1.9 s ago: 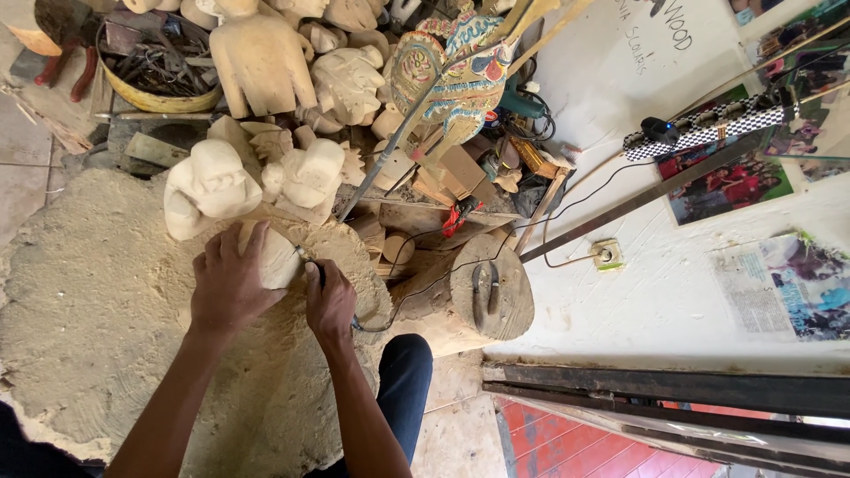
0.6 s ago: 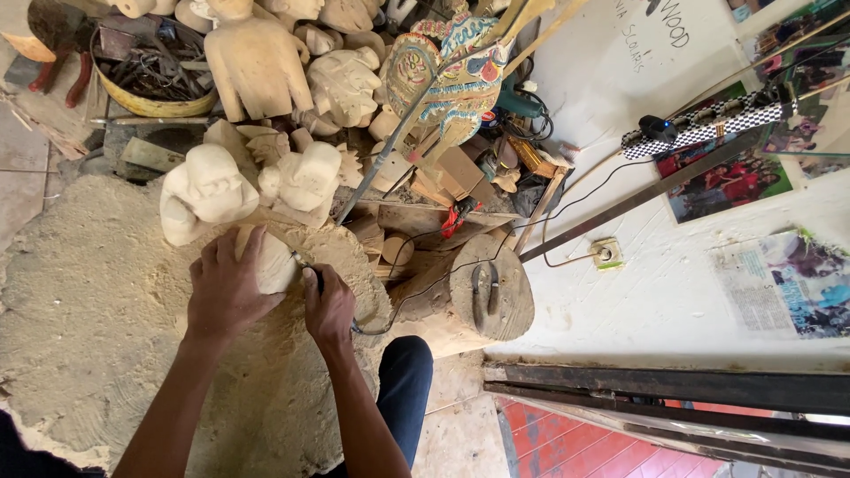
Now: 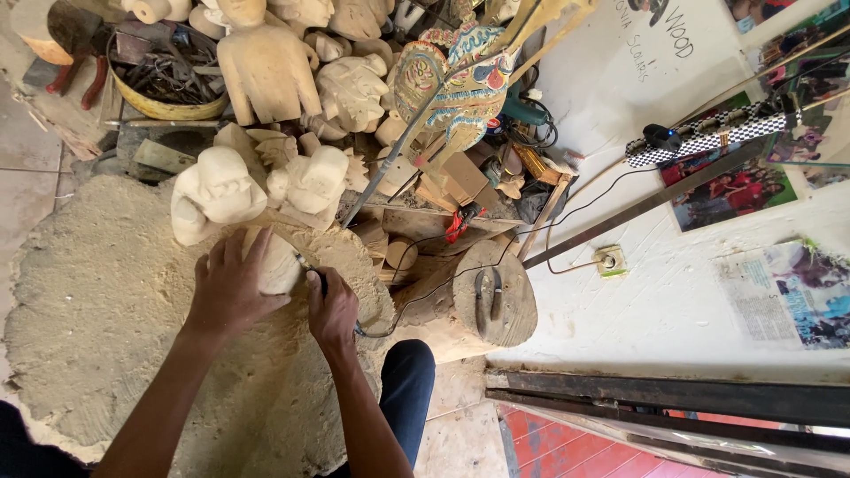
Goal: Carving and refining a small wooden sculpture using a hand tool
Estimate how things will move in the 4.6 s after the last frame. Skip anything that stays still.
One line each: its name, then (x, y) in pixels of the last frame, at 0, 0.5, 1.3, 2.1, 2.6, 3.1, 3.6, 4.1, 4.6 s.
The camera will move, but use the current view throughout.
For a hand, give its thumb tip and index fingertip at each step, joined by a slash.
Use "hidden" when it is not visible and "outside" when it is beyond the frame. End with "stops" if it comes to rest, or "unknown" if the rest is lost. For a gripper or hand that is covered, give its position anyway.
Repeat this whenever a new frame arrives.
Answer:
left hand: (289, 298)/(268, 225) (281, 308)/(243, 235) (290, 294)/(247, 232) (282, 295)/(241, 234) stops
right hand: (309, 272)/(312, 275) (304, 276)/(308, 277) (293, 285)/(309, 284) (300, 277)/(314, 283) (298, 278)/(315, 284) (293, 283)/(311, 286) (299, 276)/(315, 281) (295, 282)/(311, 280) (307, 298)/(319, 280)

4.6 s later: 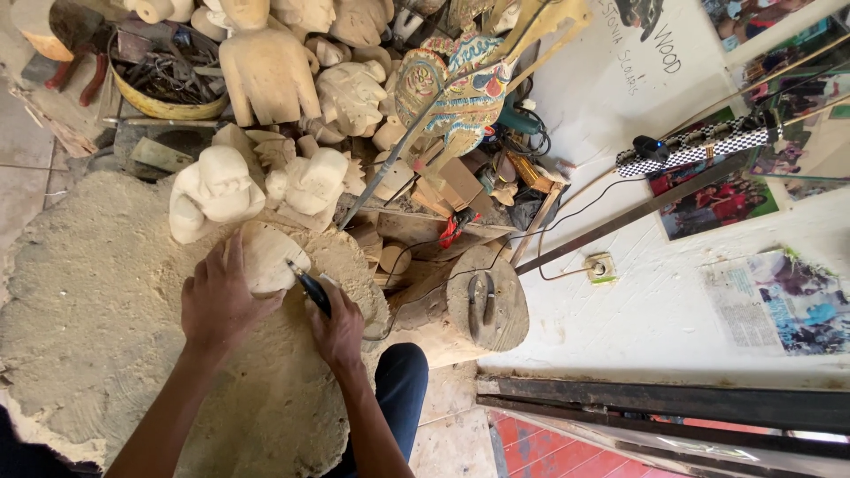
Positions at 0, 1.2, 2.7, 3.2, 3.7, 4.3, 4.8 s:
small pale wooden sculpture: (268, 262) (267, 261) (263, 271) (246, 274) (246, 274) (256, 271) (260, 277)
black corded rotary tool: (316, 292) (328, 252) stops
small piece of sandpaper: hidden (325, 296) (333, 289) (323, 264) (346, 250) (261, 281) (282, 267)
left hand: (278, 296)/(235, 230) (284, 295)/(232, 232) (267, 310)/(232, 237) (329, 328)/(323, 270) (280, 286)/(226, 227) (261, 325)/(233, 245) (261, 326)/(216, 249)
right hand: (304, 299)/(317, 281) (345, 283)/(338, 235) (331, 302)/(331, 303) (339, 276)/(337, 281) (368, 263)/(373, 271) (245, 311)/(245, 278) (254, 310)/(246, 297)

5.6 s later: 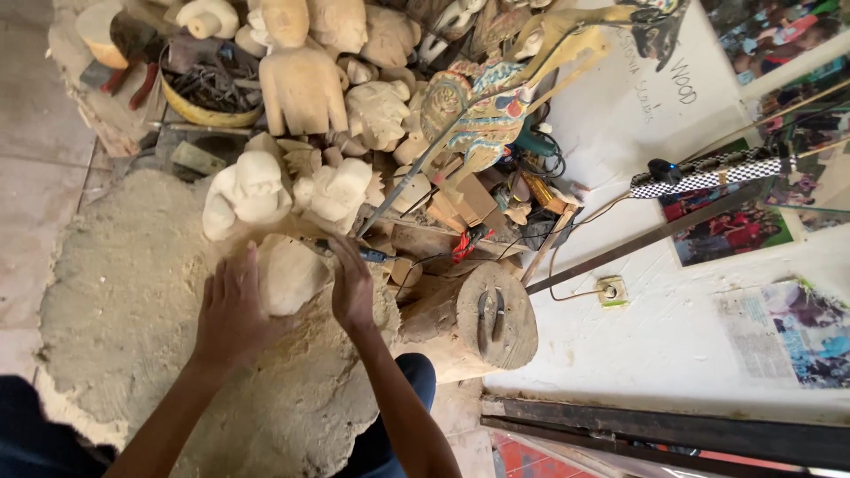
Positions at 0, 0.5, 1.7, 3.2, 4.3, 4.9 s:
small pale wooden sculpture: (286, 275) (292, 275) (317, 268) (313, 256) (321, 255) (321, 261)
small piece of sandpaper: (327, 250) (331, 274) hidden hidden (306, 255) (345, 258)
left hand: (305, 325)/(251, 242) (310, 314)/(293, 232) (287, 310)/(303, 237) (318, 297)/(306, 220) (316, 295)/(291, 211) (322, 302)/(287, 219)
right hand: (335, 260)/(330, 243) (337, 277)/(324, 264) (374, 268)/(370, 244) (338, 268)/(332, 241) (304, 297)/(293, 264) (344, 267)/(326, 252)

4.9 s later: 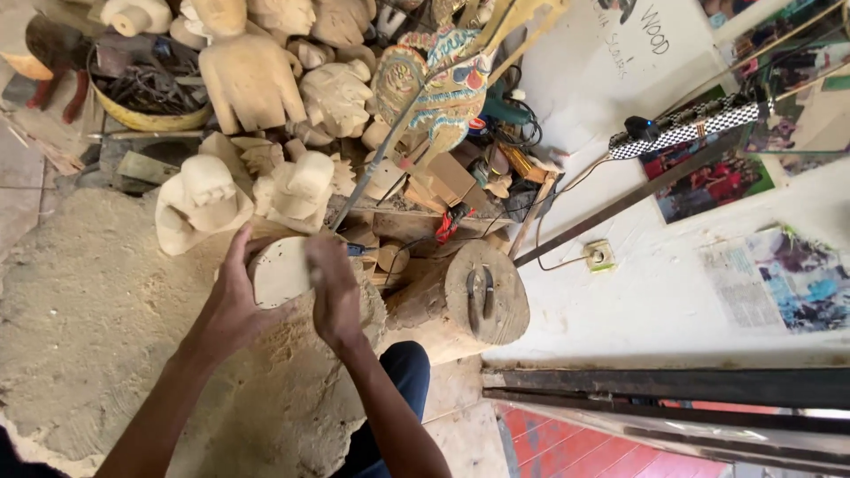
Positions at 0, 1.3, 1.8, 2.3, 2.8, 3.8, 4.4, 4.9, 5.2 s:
small pale wooden sculpture: (283, 271) (278, 269) (276, 265) (272, 266) (279, 259) (250, 265) (256, 274) (182, 267) (178, 280)
small piece of sandpaper: (315, 262) (307, 254) (304, 249) (299, 249) (293, 259) (280, 282) (278, 276) (326, 293) (341, 288)
left hand: (295, 312)/(246, 228) (289, 310)/(237, 225) (284, 305)/(237, 221) (286, 307)/(235, 223) (294, 294)/(238, 215) (250, 238)/(246, 209) (261, 245)/(264, 220) (171, 234)/(181, 206) (186, 278)/(143, 231)
right hand: (313, 273)/(295, 258) (297, 290)/(284, 258) (336, 252)/(307, 238) (324, 253)/(317, 241) (339, 279)/(328, 250) (286, 311)/(267, 286) (284, 306)/(269, 285) (339, 302)/(320, 285) (356, 292)/(339, 274)

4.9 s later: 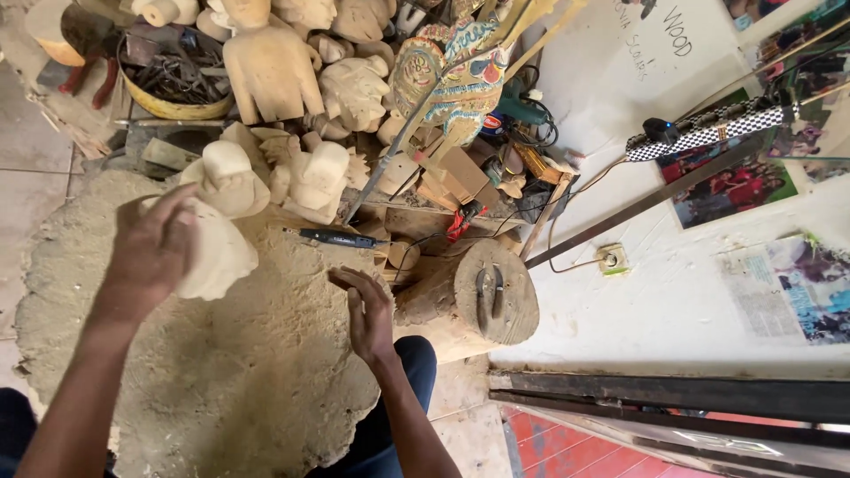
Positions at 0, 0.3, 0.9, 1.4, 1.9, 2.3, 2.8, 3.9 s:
small pale wooden sculpture: (202, 248) (197, 261) (289, 275) (292, 275) (291, 273) (289, 270) stops
small piece of sandpaper: (339, 279) (353, 275) (296, 255) (302, 260) (307, 265) hidden hidden hidden
left hand: (193, 215)/(202, 190) (206, 259)/(166, 213) (295, 310)/(267, 245) (290, 320)/(264, 246) (291, 323)/(265, 244) (293, 315)/(263, 236) (289, 319)/(258, 232) (297, 308)/(283, 232)
right hand: (351, 288)/(334, 272) (368, 279)/(351, 262) (286, 278)/(281, 255) (286, 272)/(281, 254) (302, 282)/(297, 262) (272, 284)/(271, 257) (285, 263)/(279, 245) (312, 263)/(303, 240)

